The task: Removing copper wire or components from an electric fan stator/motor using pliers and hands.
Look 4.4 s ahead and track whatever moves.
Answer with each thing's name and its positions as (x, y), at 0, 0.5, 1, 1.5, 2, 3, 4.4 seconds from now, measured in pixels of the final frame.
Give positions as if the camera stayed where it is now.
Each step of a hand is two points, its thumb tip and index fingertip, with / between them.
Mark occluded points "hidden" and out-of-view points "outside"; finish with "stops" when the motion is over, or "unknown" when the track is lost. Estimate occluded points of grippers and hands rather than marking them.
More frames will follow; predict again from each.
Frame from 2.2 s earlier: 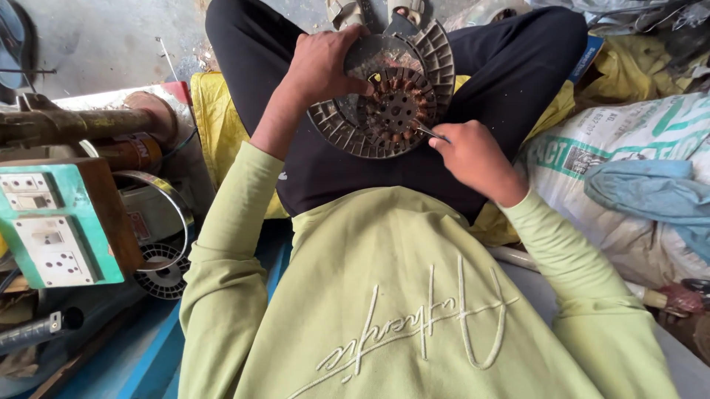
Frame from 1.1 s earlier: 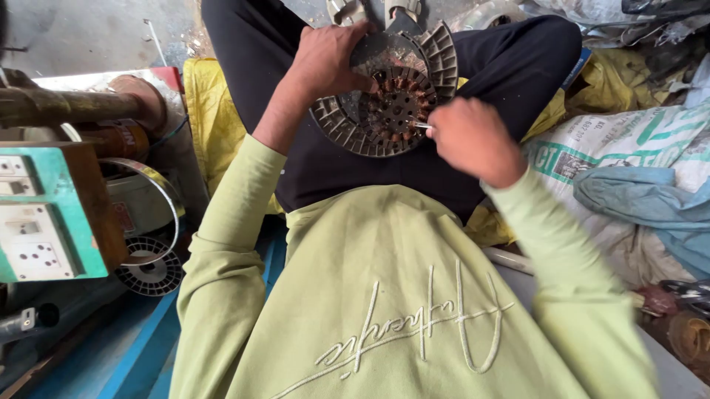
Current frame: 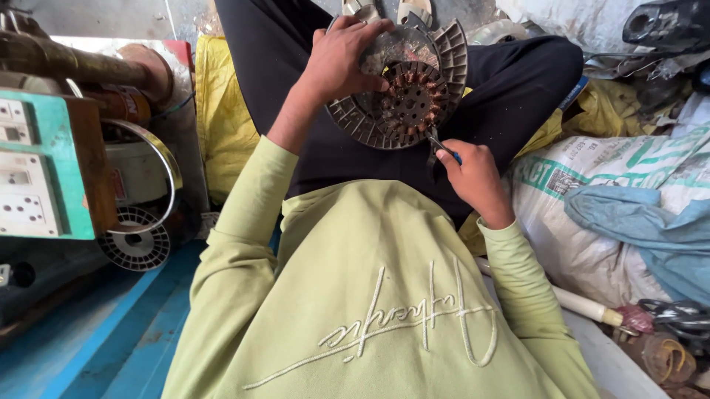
blue-handled pliers: (442, 149) (430, 134) (432, 136) (431, 143) (429, 151) (442, 150) (420, 159)
fan stator with copper coils on ribbed round base: (408, 100) (407, 100) (407, 100) (406, 99) (417, 104) (415, 106) (414, 114)
left hand: (382, 88)/(389, 19) (379, 90)/(388, 20) (378, 89)/(393, 23) (377, 88)/(391, 21) (388, 89)/(400, 27) (385, 91)/(398, 29) (386, 99)/(399, 34)
right hand: (439, 149)/(441, 143) (432, 140)/(439, 142) (428, 138)/(435, 134) (423, 174)/(414, 159) (409, 168)/(423, 166) (437, 157)/(438, 168) (394, 160)/(417, 177)

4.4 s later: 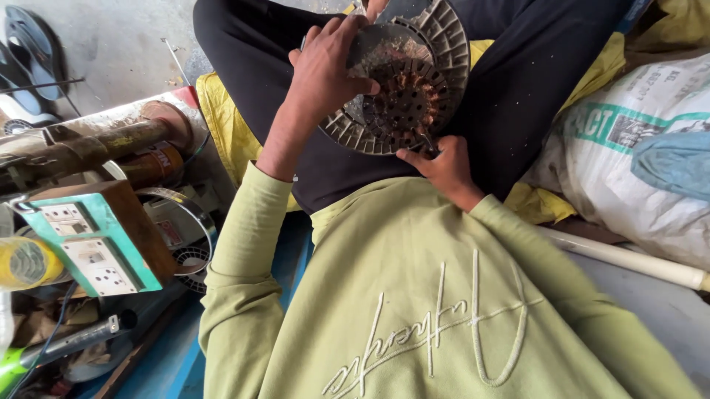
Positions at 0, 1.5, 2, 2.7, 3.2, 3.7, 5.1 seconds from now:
blue-handled pliers: (428, 144) hidden (424, 131) (450, 108) (429, 132) (440, 152) (437, 132)
fan stator with copper coils on ribbed round base: (404, 102) (395, 96) (398, 97) (395, 97) (403, 96) (400, 99) (380, 93)
left hand: (370, 94)/(361, 21) (369, 88)/(359, 24) (368, 93)/(359, 27) (369, 90)/(357, 25) (369, 95)/(359, 31) (368, 93)/(354, 29) (346, 72)/(314, 20)
right hand: (399, 153)/(431, 163) (431, 114)/(442, 106) (423, 132)/(435, 138) (433, 110)/(450, 103) (430, 130)/(440, 149) (440, 155)/(444, 150) (434, 136)/(437, 127)

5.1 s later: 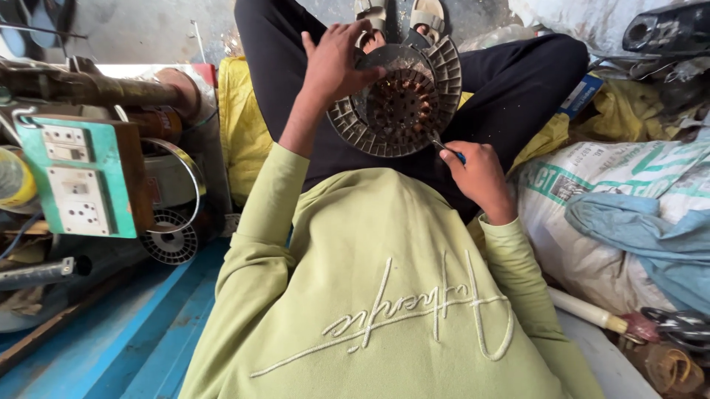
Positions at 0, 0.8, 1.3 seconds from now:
blue-handled pliers: (444, 147) (422, 138) (423, 139)
left hand: (378, 77)/(366, 25) (381, 87)/(372, 44) (379, 73)/(368, 51)
right hand: (442, 150)/(444, 145) (418, 141)/(430, 144) (419, 140)/(429, 138)

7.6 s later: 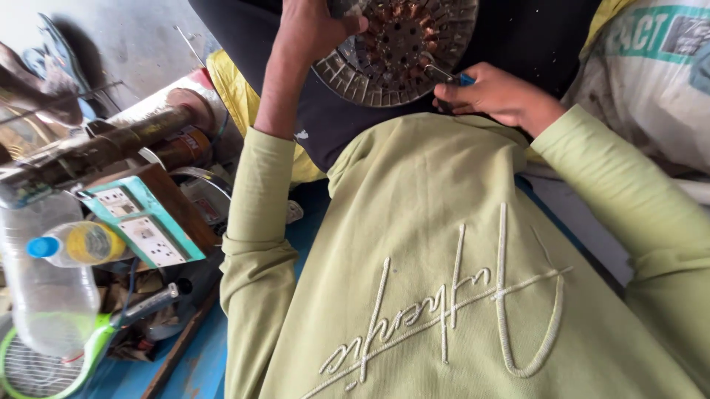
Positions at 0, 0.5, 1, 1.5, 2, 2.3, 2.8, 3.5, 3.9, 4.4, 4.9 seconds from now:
blue-handled pliers: (447, 76) (443, 74) (449, 74) (435, 62) (431, 54) (428, 49) (427, 83) (401, 77) (404, 68) (412, 75) (427, 72)
right hand: (443, 81)/(440, 92) (432, 106)/(431, 100) (428, 86)/(474, 100) (426, 66)/(432, 63) (401, 33)/(402, 23) (437, 45)/(436, 37) (421, 86)/(421, 74) (400, 75)/(410, 67) (407, 71)/(415, 68) (413, 75)/(426, 70) (420, 71)/(441, 61)

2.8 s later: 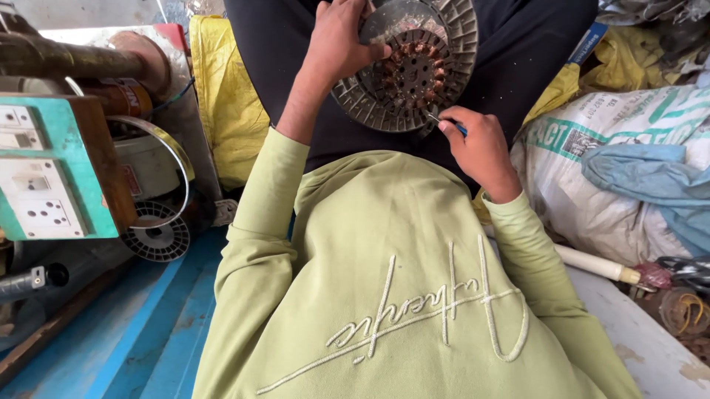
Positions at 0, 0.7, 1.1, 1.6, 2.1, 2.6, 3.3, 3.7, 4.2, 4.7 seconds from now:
blue-handled pliers: (444, 123) (430, 109) (437, 103) (429, 113) (438, 116) (450, 115) (451, 119) (448, 118) (436, 129) (449, 119)
fan stator with copper coils on ribbed round base: (410, 74) (410, 71) (411, 67) (411, 68) (414, 69) (421, 66) (425, 66) (425, 67) (418, 75) (426, 72)
left hand: (386, 50)/(368, 7) (385, 51)/(367, 9) (382, 54)/(364, 15) (384, 58)/(365, 17) (388, 57)/(369, 18) (390, 55)/(375, 13) (394, 57)/(380, 12) (395, 56)/(382, 12) (387, 63)/(380, 16) (393, 59)/(383, 19)
right hand: (439, 123)/(440, 114) (428, 108)/(440, 105) (438, 106)/(447, 107) (429, 113)/(442, 113) (433, 113)/(453, 111) (453, 122)/(441, 117) (438, 145)/(432, 137) (431, 140)/(430, 137) (415, 129)/(438, 144) (439, 127)/(457, 139)

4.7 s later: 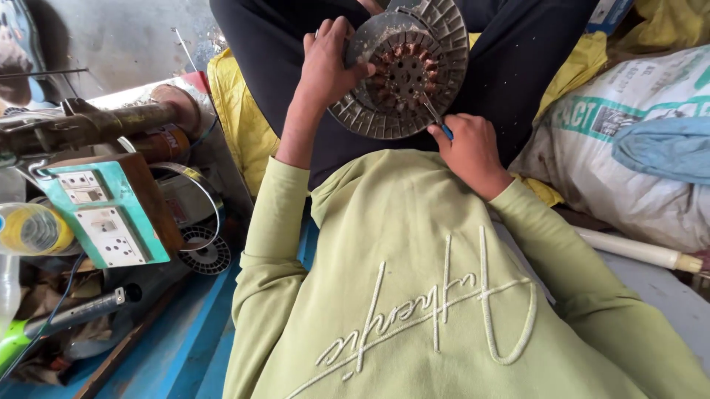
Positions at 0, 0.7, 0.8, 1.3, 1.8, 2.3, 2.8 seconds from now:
right hand: (428, 129)/(449, 137) (423, 116)/(444, 115) (424, 121)/(439, 115) (425, 142)/(422, 131) (409, 129)/(427, 124) (435, 124)/(440, 130) (427, 118)/(424, 133)

